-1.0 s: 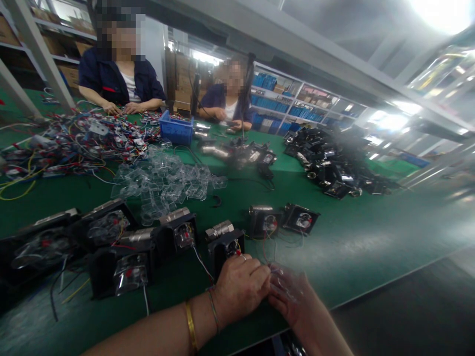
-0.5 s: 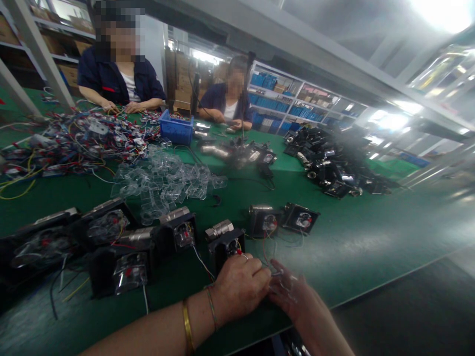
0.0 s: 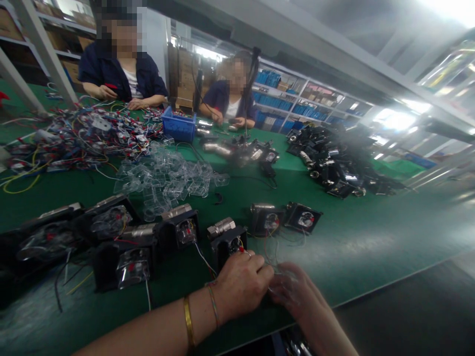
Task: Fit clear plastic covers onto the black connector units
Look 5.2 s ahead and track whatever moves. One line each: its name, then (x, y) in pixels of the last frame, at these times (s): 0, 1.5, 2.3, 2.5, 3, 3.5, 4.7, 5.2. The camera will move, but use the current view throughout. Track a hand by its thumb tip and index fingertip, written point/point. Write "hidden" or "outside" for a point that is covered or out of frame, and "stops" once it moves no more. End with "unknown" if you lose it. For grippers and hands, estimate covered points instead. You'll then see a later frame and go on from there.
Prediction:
clear plastic cover: (285, 282) (283, 286) (283, 288) stops
left hand: (265, 277)/(263, 280) (268, 272)/(268, 278) (270, 276)/(275, 278) (269, 274)/(273, 278) (264, 275)/(268, 278) (262, 272)/(266, 277) (260, 278)/(265, 282) (262, 270)/(266, 278)
right hand: (294, 275)/(282, 266) (291, 274)/(275, 267) (289, 276)/(274, 267) stops

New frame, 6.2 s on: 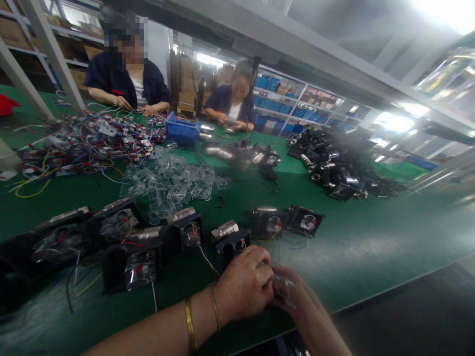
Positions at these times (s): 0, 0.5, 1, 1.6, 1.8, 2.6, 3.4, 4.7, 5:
right hand: (291, 276)/(273, 272) (292, 276)/(277, 271) (291, 276)/(275, 273) (291, 279)/(274, 274) (293, 279)/(275, 274) (289, 282)/(274, 274) (289, 284)/(272, 275) (285, 282)/(271, 272) (282, 281)/(269, 271)

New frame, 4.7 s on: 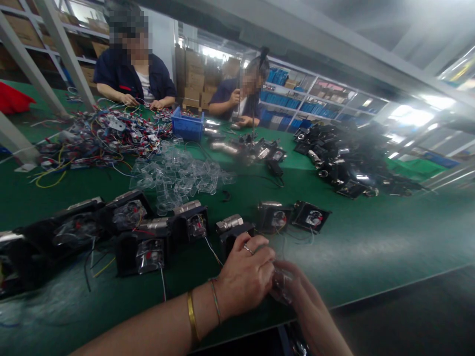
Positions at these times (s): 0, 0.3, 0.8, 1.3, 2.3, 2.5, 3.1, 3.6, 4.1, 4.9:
clear plastic cover: (281, 285) (281, 286) (283, 285) (282, 285) (281, 285) (278, 284) (270, 283) (264, 279) (262, 268) (259, 253)
left hand: (274, 269)/(270, 274) (274, 272)/(267, 275) (276, 270)/(273, 272) (272, 273)/(269, 273) (270, 272)/(271, 270) (263, 266)/(262, 267) (258, 258)/(255, 262) (253, 253)/(253, 255) (284, 321)/(281, 290) (259, 258)/(262, 237)

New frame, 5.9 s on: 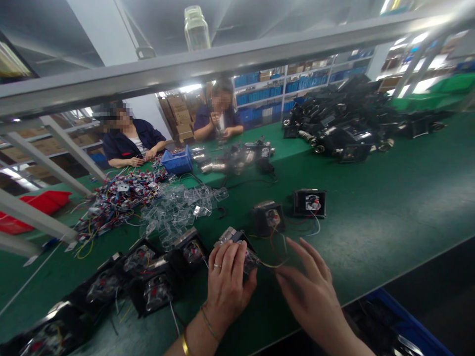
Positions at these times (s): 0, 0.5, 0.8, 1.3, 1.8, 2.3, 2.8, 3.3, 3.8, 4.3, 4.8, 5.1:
clear plastic cover: (248, 260) (245, 258) (245, 259) (241, 259) (242, 258) (240, 255) (234, 257) (237, 258) (238, 252) stops
left hand: (251, 265)/(245, 244) (247, 263)/(243, 243) (244, 262)/(242, 243) (240, 263)/(240, 243) (238, 261)/(239, 240) (238, 263)/(235, 239) (224, 266)/(222, 237) (225, 267)/(227, 236) (227, 265)/(231, 238) (230, 267)/(230, 240) stops
right hand: (284, 275)/(277, 272) (289, 282)/(293, 295) (298, 260)/(295, 263) (258, 271)/(258, 283) (290, 271)/(288, 276) (252, 263)/(237, 230) (248, 266)/(235, 235) (249, 262)/(242, 238) (248, 256)/(243, 234) (245, 254)/(241, 232) (244, 254)/(242, 229) (240, 255)/(239, 232)

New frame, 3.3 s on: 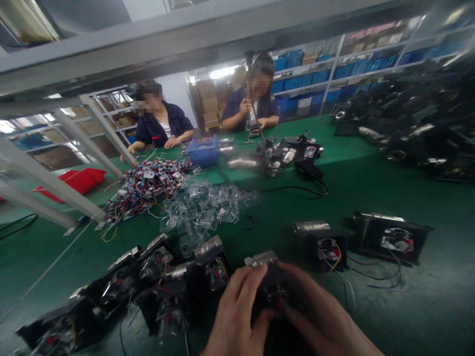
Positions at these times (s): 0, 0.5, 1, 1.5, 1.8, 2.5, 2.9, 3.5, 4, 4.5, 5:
clear plastic cover: (273, 299) (276, 289) (277, 289) (277, 289) (277, 290) (282, 302) (281, 304) (279, 299) (279, 311) (282, 313) (283, 309)
black connector unit with wires: (266, 282) (269, 278) (270, 279) (270, 283) (270, 286) (271, 286) (270, 291) (270, 289) (268, 295) (271, 296) (272, 294)
left hand: (256, 307)/(265, 268) (260, 307)/(270, 272) (264, 309)/(270, 275) (262, 310)/(269, 277) (261, 308)/(267, 278) (277, 314)/(286, 289) (278, 313)/(283, 283) (277, 313)/(278, 280) (279, 312)/(285, 294) stops
right hand: (288, 307)/(280, 268) (287, 296)/(281, 262) (284, 294)/(279, 259) (283, 295)/(281, 255) (279, 296)/(278, 260) (291, 322)/(291, 327) (303, 340)/(299, 352) (283, 306)/(276, 264) (298, 322)/(298, 320) (310, 336)/(311, 349) (304, 339)/outside

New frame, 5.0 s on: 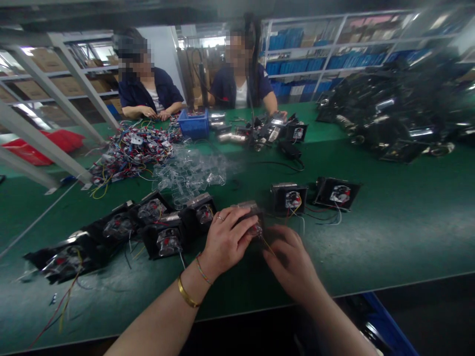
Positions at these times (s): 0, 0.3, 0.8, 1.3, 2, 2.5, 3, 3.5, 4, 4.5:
black connector unit with wires: (249, 222) (249, 222) (249, 223) (249, 222) (249, 223) (248, 225) (244, 207) (228, 208) stops
black connector unit with wires: (289, 199) (289, 199) (289, 199) (289, 199) (289, 199) (289, 199) (289, 199) (289, 199) (283, 203) (267, 221)
left hand: (253, 230)/(258, 220) (254, 231)/(258, 220) (256, 231)/(259, 220) (256, 231)/(259, 220) (253, 233)/(258, 221) (254, 232)/(258, 220) (247, 211)/(249, 195) (225, 219)/(234, 203) (227, 219)/(234, 205) (253, 227)/(262, 222)
right hand: (268, 250)/(271, 260) (270, 255)/(278, 266) (264, 253)/(268, 259) (266, 248)/(268, 255) (267, 252)/(267, 260) (271, 235)/(269, 223) (251, 216)/(248, 189) (241, 225)/(234, 185) (289, 184)/(277, 190) (294, 227)/(289, 216)

